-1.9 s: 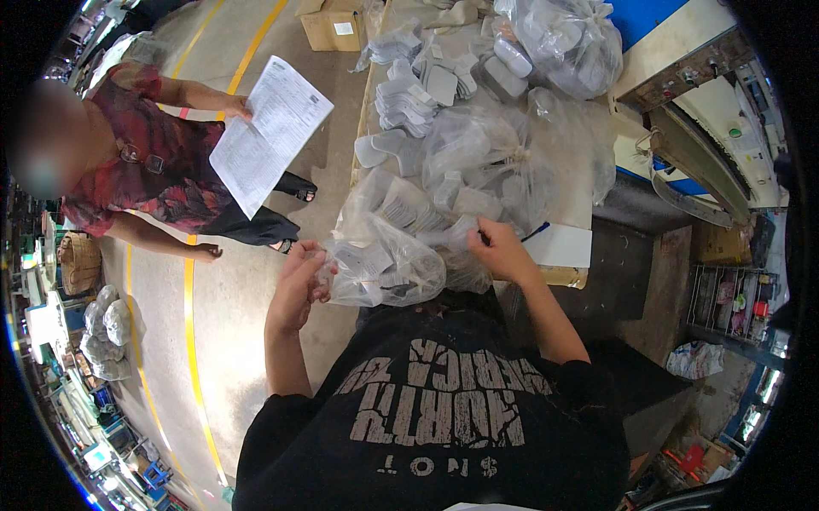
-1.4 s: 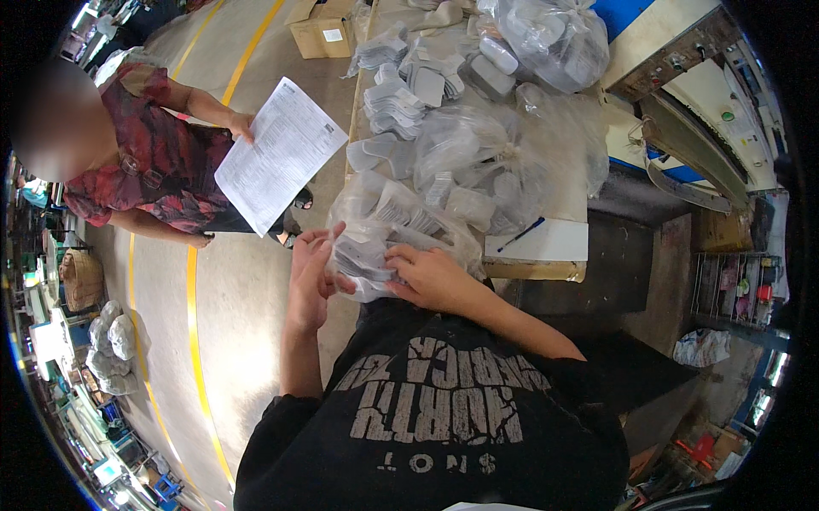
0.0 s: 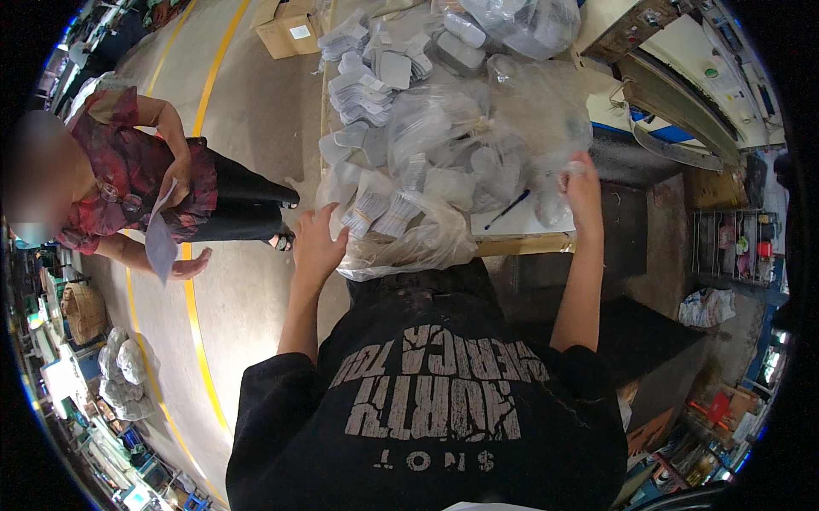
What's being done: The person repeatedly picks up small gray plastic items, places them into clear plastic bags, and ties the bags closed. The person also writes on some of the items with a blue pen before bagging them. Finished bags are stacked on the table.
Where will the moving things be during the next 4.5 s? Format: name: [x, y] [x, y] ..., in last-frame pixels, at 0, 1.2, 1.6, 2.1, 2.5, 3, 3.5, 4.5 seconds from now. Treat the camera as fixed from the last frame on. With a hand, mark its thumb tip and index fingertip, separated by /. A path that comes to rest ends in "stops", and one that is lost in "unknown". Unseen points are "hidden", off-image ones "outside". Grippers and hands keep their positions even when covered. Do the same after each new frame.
clear plastic bag of gray pieces: [403, 239] [381, 245] [366, 241] [377, 248] [377, 248] [377, 248] [377, 248] [396, 243]
clear plastic bag of gray pieces: [553, 172] [538, 181] stops
rubber-banded stack of gray pieces: [366, 204] [285, 208] [263, 213] [275, 212] [282, 213] [285, 208] [363, 213] [434, 197]
left hand: [344, 228]/[329, 204] [256, 216]/[287, 193] [237, 224]/[274, 191] [238, 218]/[287, 183] [243, 218]/[294, 185] [244, 220]/[286, 190] [342, 216]/[354, 207] [375, 238]/[372, 206]
right hand: [568, 158]/[565, 155] [365, 209]/[369, 191] [396, 233]/[393, 214] [408, 235]/[398, 214] [432, 233]/[412, 219] [403, 237]/[387, 206] [425, 213]/[407, 201] [450, 198]/[447, 193]

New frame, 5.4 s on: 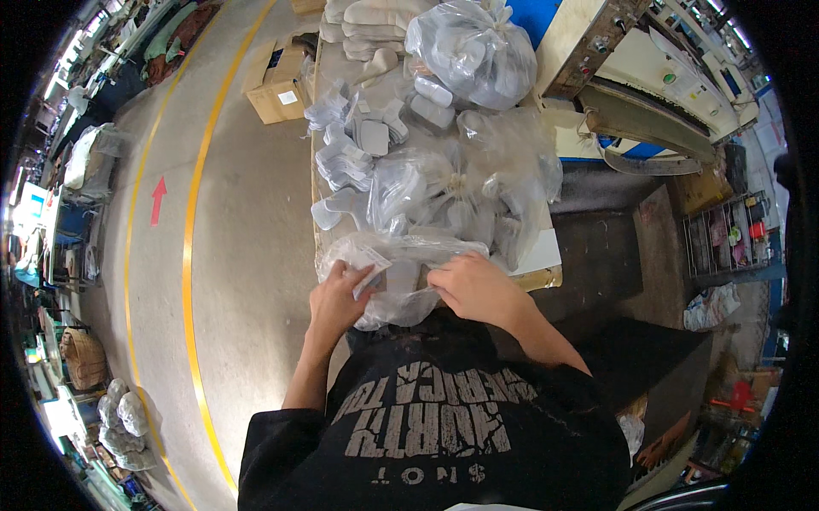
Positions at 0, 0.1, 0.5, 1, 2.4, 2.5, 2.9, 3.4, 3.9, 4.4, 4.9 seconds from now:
clear plastic bag of gray pieces: [399, 281] [395, 278] [392, 286] [390, 284] [386, 299] [386, 302] [381, 307] [372, 303] [375, 299] [389, 309] [388, 307]
left hand: [361, 284]/[366, 267] [368, 288]/[375, 266] [382, 281]/[383, 254] [371, 293]/[378, 271] [378, 293]/[382, 282] [382, 298]/[386, 291] [356, 287]/[377, 300] [345, 255]/[367, 259] [305, 272]/[302, 276] [386, 300]/[385, 279] [386, 283]/[381, 276]
right hand: [445, 294]/[444, 288] [442, 285]/[437, 280] [391, 283]/[389, 246] [403, 258]/[392, 242] [387, 271]/[380, 285] [389, 271]/[381, 289] [401, 303]/[390, 298] [376, 290]/[371, 278] [419, 288]/[427, 287] [398, 289]/[380, 273] [397, 285]/[386, 272]

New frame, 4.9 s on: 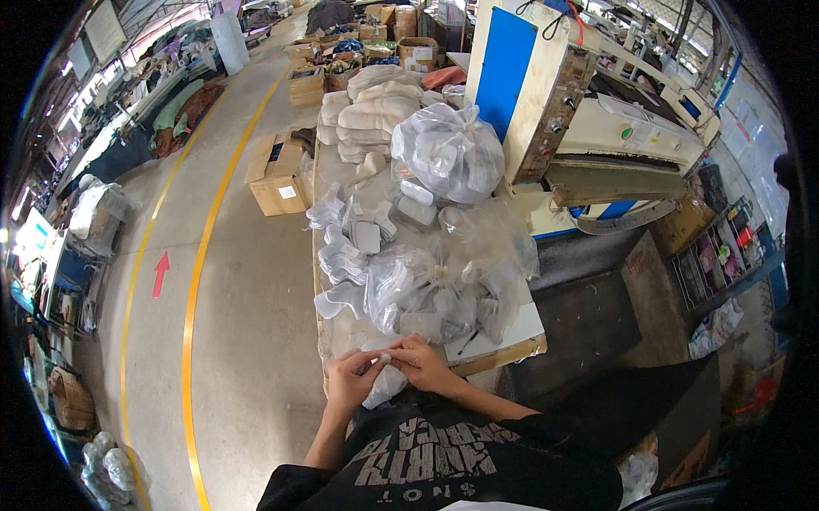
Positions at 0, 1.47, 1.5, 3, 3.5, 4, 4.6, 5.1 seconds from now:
clear plastic bag of gray pieces: [385, 381] [387, 385] [387, 385] [377, 384] [373, 387] [377, 357] [447, 118] [446, 140]
left hand: [382, 361]/[378, 355] [386, 368]/[384, 362] [385, 367]/[385, 362] [365, 356]/[374, 355] [352, 348]/[359, 351] [356, 364]/[355, 356] [366, 372]/[366, 363] [367, 375]/[368, 367]
right hand: [392, 362]/[382, 352] [390, 358]/[383, 358] [390, 359]/[383, 359] [381, 378]/[375, 369] [372, 391]/[371, 377] [380, 342]/[380, 328] [459, 133]/[473, 119] [487, 265]/[495, 244]

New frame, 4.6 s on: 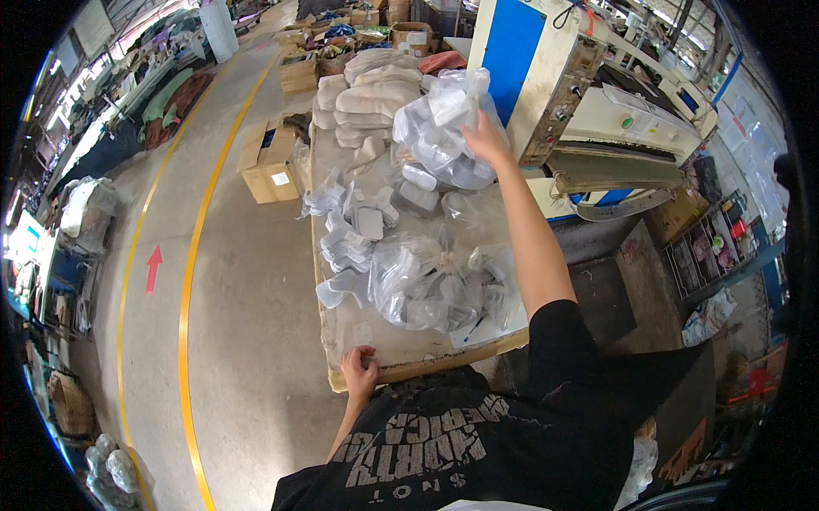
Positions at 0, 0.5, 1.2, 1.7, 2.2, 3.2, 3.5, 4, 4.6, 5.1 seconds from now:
clear plastic bag of gray pieces: [456, 102] [457, 149] stops
clear plastic bag of gray pieces: [493, 294] [493, 294] [493, 292] [500, 264] [492, 257] [415, 336] [378, 357] [385, 373] [381, 368] [372, 357]
left hand: [371, 362]/[370, 352] [372, 364]/[372, 356] [369, 362]/[372, 354] [369, 362]/[372, 355] [369, 362]/[372, 354] [356, 353]/[349, 338] [376, 362]/[367, 357] [373, 388]/[365, 383] [353, 367]/[362, 370] [339, 370]/[308, 325]
right hand: [465, 118]/[478, 104] [492, 251]/[499, 230] [488, 293]/[492, 282] [493, 277]/[501, 264] [478, 260]/[484, 249] [402, 319]/[409, 321] [383, 348]/[387, 348] [421, 385]/[420, 368] [414, 377]/[408, 359] [415, 358]/[405, 339]

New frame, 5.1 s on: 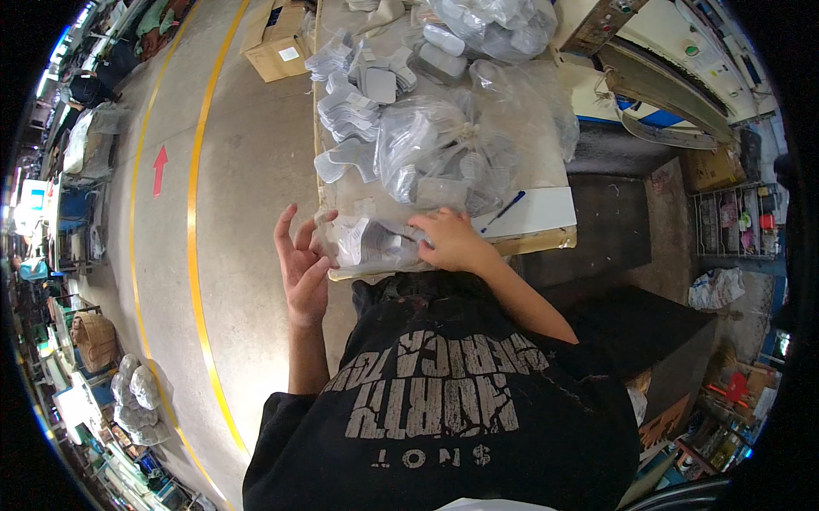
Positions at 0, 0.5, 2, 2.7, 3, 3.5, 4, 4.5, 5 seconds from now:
clear plastic bag of gray pieces: [374, 243] [378, 223] [398, 220] [399, 214] [371, 202] stops
blue pen: [504, 210] [507, 209] hidden [557, 195] [446, 215] [412, 272] [427, 238] [431, 233] [431, 228]
small stack of flat gray pieces: hidden hidden hidden [509, 195] [409, 244] [386, 246] [398, 248] stops
left hand: [326, 262]/[293, 206] [348, 249]/[351, 231] [370, 233]/[370, 211] [376, 218]/[385, 203] [387, 217]/[415, 209] [361, 221]/[388, 207] [388, 227]/[389, 206] [388, 227]/[386, 207] [386, 225]/[382, 204]
right hand: [423, 247]/[414, 223] [493, 235]/[489, 223] [510, 173]/[516, 173] [529, 201]/[534, 180] [416, 248]/[423, 215] [403, 285]/[403, 261] [404, 263]/[413, 234] [411, 255]/[413, 241] [410, 246]/[409, 240]

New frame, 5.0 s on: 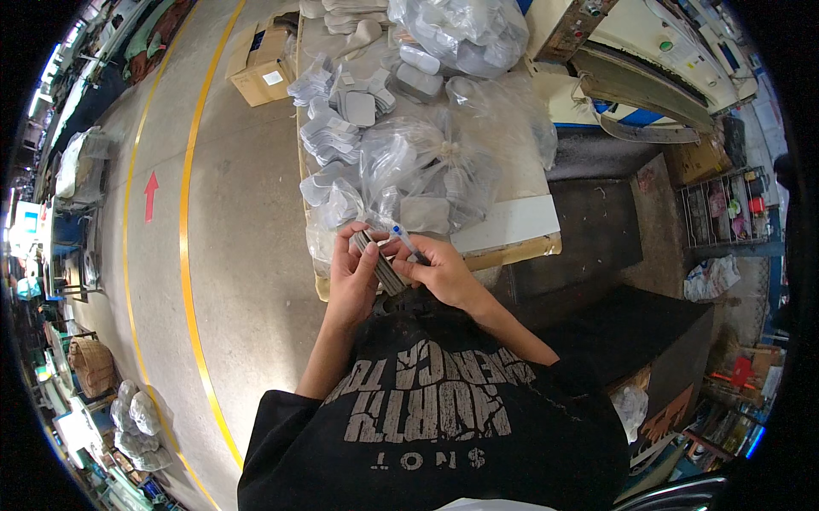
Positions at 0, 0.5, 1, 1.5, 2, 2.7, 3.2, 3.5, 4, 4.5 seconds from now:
blue pen: [409, 245] [437, 226] [483, 230] [480, 268] [475, 277] [358, 219] [457, 265] [472, 280] [591, 238] [496, 277]
small stack of flat gray pieces: [379, 262] [365, 266] [399, 272] [423, 315] [423, 331] [373, 279] [413, 313] [411, 323] [370, 262] [419, 280]
left hand: [370, 245]/[365, 225] [340, 238]/[362, 215] [399, 262]/[402, 254] [435, 323]/[441, 315] [430, 334]/[434, 326] [368, 261]/[368, 267] [420, 314]/[417, 307] [423, 326]/[421, 321] [357, 240]/[363, 234] [407, 246]/[422, 231]
right hand: [395, 263]/[393, 258] [414, 237]/[414, 234] [477, 196]/[448, 209] [436, 264]/[439, 282] [435, 283]/[428, 281] [427, 265]/[427, 226] [408, 272]/[419, 288] [426, 286]/[435, 301] [588, 195]/[555, 206] [451, 226]/[444, 242]

